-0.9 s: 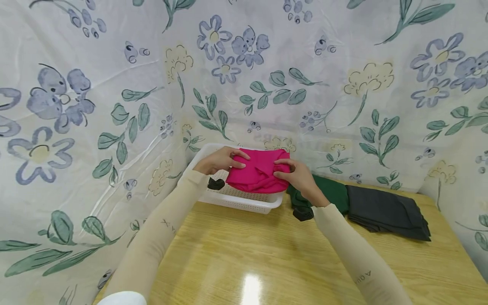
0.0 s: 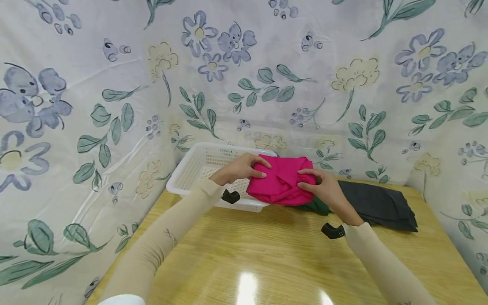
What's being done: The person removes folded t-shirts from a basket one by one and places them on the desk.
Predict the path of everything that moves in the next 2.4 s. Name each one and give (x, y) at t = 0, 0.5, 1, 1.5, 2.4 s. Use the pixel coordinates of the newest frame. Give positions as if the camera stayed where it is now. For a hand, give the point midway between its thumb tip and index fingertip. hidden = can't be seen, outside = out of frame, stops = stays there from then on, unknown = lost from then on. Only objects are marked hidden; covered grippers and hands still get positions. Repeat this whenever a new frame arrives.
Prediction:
folded pink t-shirt: (281, 180) (298, 189) (309, 197) (317, 205) (327, 226)
left hand: (256, 172) (271, 180) (282, 189) (290, 196) (298, 215)
right hand: (284, 177) (301, 187) (313, 196) (321, 205) (329, 225)

